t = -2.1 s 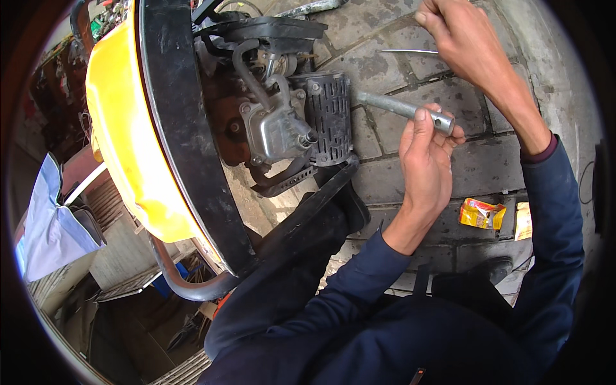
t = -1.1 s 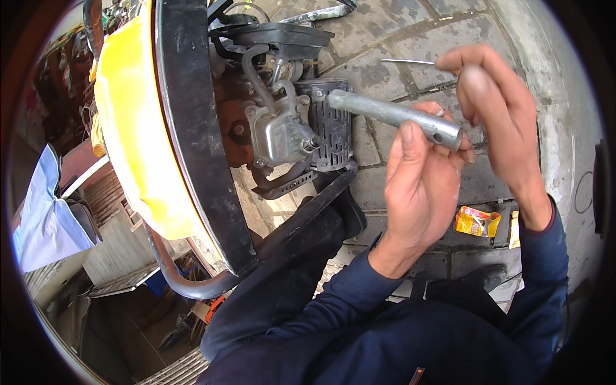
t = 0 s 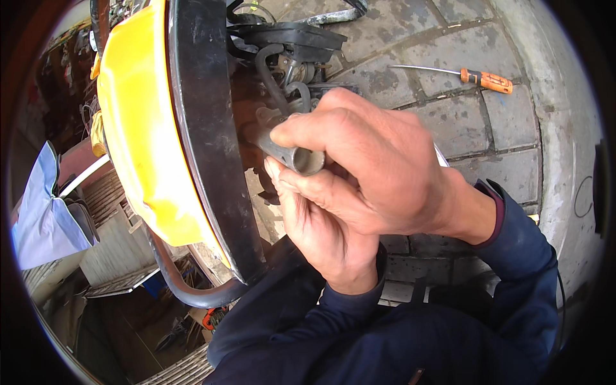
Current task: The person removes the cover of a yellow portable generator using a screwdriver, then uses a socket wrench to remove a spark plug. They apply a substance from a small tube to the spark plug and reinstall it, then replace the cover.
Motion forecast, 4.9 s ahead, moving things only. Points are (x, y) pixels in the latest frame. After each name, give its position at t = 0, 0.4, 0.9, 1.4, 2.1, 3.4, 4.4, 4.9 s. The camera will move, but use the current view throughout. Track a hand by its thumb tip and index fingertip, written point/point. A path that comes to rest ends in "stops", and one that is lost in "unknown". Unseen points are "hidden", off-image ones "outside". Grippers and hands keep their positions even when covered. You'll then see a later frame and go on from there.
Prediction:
tubular metal socket wrench: (287, 151) (264, 126) (257, 130) (260, 156) (257, 159) (262, 149) (262, 135) (265, 135)
orange-handled screwdriver: (457, 73) (457, 73) (457, 73) (457, 73) (457, 73) (457, 73) (455, 74) (391, 171)
left hand: (286, 183)/(294, 135) (256, 160)/(268, 120) (254, 171)/(256, 139) (257, 177)/(259, 140) (260, 180)/(262, 148) (257, 164)/(259, 149) (252, 156)/(247, 125) (250, 150)/(249, 126)
right hand: (293, 169)/(292, 138) (260, 150)/(276, 121) (263, 148)/(282, 129) (264, 168)/(276, 148) (262, 163)/(285, 152) (268, 161)/(274, 141) (481, 92)/(482, 77) (417, 197)/(410, 191)

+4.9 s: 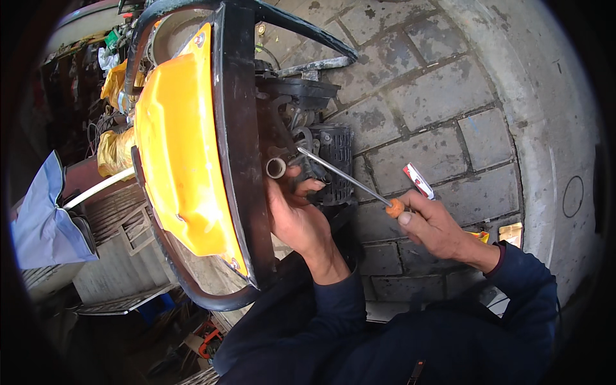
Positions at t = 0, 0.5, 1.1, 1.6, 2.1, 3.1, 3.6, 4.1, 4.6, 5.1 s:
orange-handled screwdriver: (377, 195) (361, 214) (357, 205) (349, 180) (347, 178) stops
left hand: (264, 180)/(262, 160) (263, 179)/(262, 156) (260, 181)/(262, 161) (260, 183)/(262, 161) (261, 181)/(263, 159) (261, 181)/(263, 157) (261, 178)/(264, 156) (258, 176)/(269, 154) (264, 175)/(277, 157) (264, 177)/(272, 161)
right hand: (401, 217)/(396, 213) (387, 230)/(383, 225) (381, 222)/(375, 219) (374, 193)/(372, 190) (372, 189)/(378, 190) (378, 187)/(385, 192) (403, 168)/(399, 168) (410, 160)/(410, 153) (409, 151)/(411, 144) (409, 140)/(412, 136)

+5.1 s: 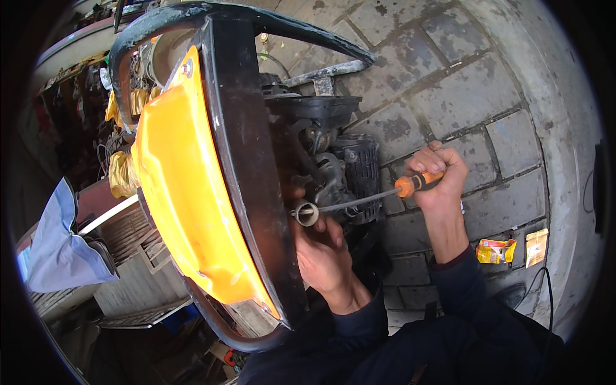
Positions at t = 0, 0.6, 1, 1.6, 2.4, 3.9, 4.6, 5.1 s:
tubular metal socket wrench: (305, 213) (305, 201) (309, 217) (314, 249) (311, 224) hidden hidden (327, 201)
orange-handled screwdriver: (379, 195) (378, 191) (384, 202) (380, 143) (408, 72) (455, 117) stops
left hand: (287, 213)/(294, 194) (290, 204)/(294, 178) (291, 215)/(299, 194) (289, 231)/(299, 212) (293, 225)/(295, 194) (292, 198)/(307, 174) (330, 196)/(326, 183) (312, 208)/(308, 178)
right hand: (438, 152)/(440, 147) (444, 166)/(440, 177) (446, 150)/(448, 172) (414, 36)/(426, 61) outside (291, 234)/(317, 194) (339, 226)/(343, 212) (327, 226)/(332, 197)

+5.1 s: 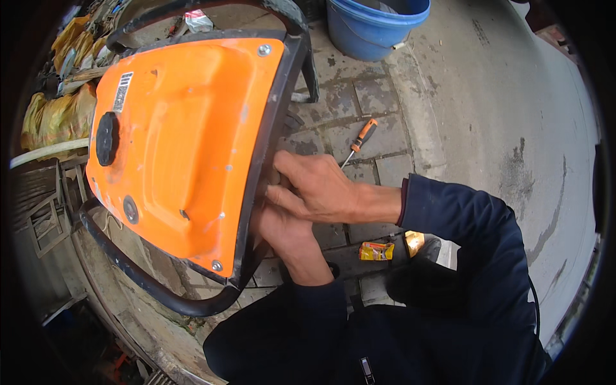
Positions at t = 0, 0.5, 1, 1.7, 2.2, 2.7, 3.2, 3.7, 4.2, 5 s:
tubular metal socket wrench: (273, 178) (266, 170) (262, 184) (258, 181) (260, 187) (257, 182) (256, 183) (255, 185) (258, 181) (260, 181)
left hand: (253, 185)/(259, 160) (250, 172)/(251, 151) (238, 177)/(249, 159) (243, 182)/(253, 159) (235, 181)/(250, 161) (245, 186)/(247, 166) (236, 187)/(241, 169) (242, 186)/(242, 169) stops
right hand: (274, 194)/(284, 172) (267, 197)/(285, 170) (274, 200)/(283, 179) (268, 192)/(280, 172) (268, 194)/(279, 176) (265, 195)/(279, 174) (263, 195)/(273, 176) (263, 199)/(274, 179) (263, 196)/(274, 176) (266, 196)/(268, 172)

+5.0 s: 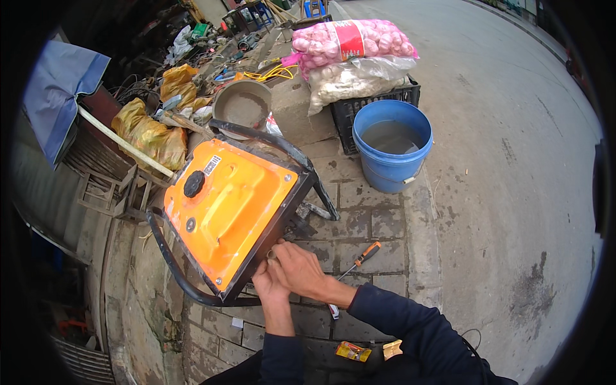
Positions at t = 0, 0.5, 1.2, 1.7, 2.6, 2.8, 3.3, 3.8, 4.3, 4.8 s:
tubular metal socket wrench: (271, 255) (274, 255) (276, 253) (275, 254) (284, 248) (284, 251) (289, 245) (290, 241) stops
left hand: (263, 256)/(268, 244) (265, 254)/(269, 240) (269, 254)/(273, 245) (264, 251)/(269, 244) (268, 253)/(278, 241) (267, 247)/(278, 241) (275, 244)/(283, 239) (276, 243)/(286, 237) stops
right hand: (269, 262)/(276, 248) (272, 262)/(278, 248) (272, 262)/(281, 250) (273, 262)/(284, 251) (281, 256)/(288, 248) (282, 257)/(283, 246) (283, 251)/(289, 244) (285, 250)/(292, 242) stops

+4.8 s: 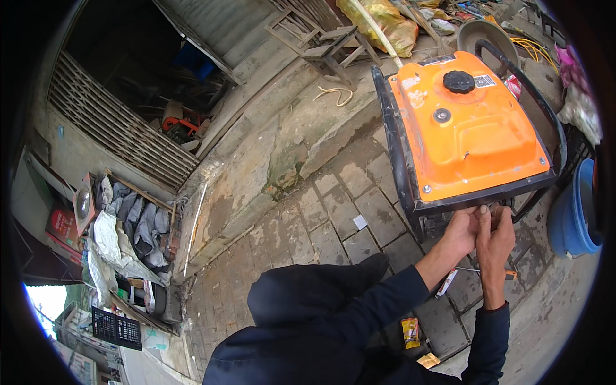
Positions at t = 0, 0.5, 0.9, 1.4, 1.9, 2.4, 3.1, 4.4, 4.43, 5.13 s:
tubular metal socket wrench: (492, 207) (489, 208) (489, 208) (486, 208) (487, 209) (485, 209) (489, 209) (473, 205) (473, 204) (468, 199)
left hand: (478, 198)/(491, 199) (475, 197)/(487, 199) (480, 199)/(490, 203) (477, 200)/(489, 200) (475, 200)/(485, 201) (474, 199)/(487, 201) (475, 199)/(488, 202) (460, 192)/(475, 196) stops
right hand: (486, 209)/(493, 212) (484, 209)/(493, 208) (486, 208)/(493, 209) (483, 210)/(491, 209) (484, 211)/(493, 209) (482, 211)/(490, 214) (485, 210)/(493, 208) (472, 212)/(486, 214) (473, 211)/(487, 213) (468, 209)/(481, 213)

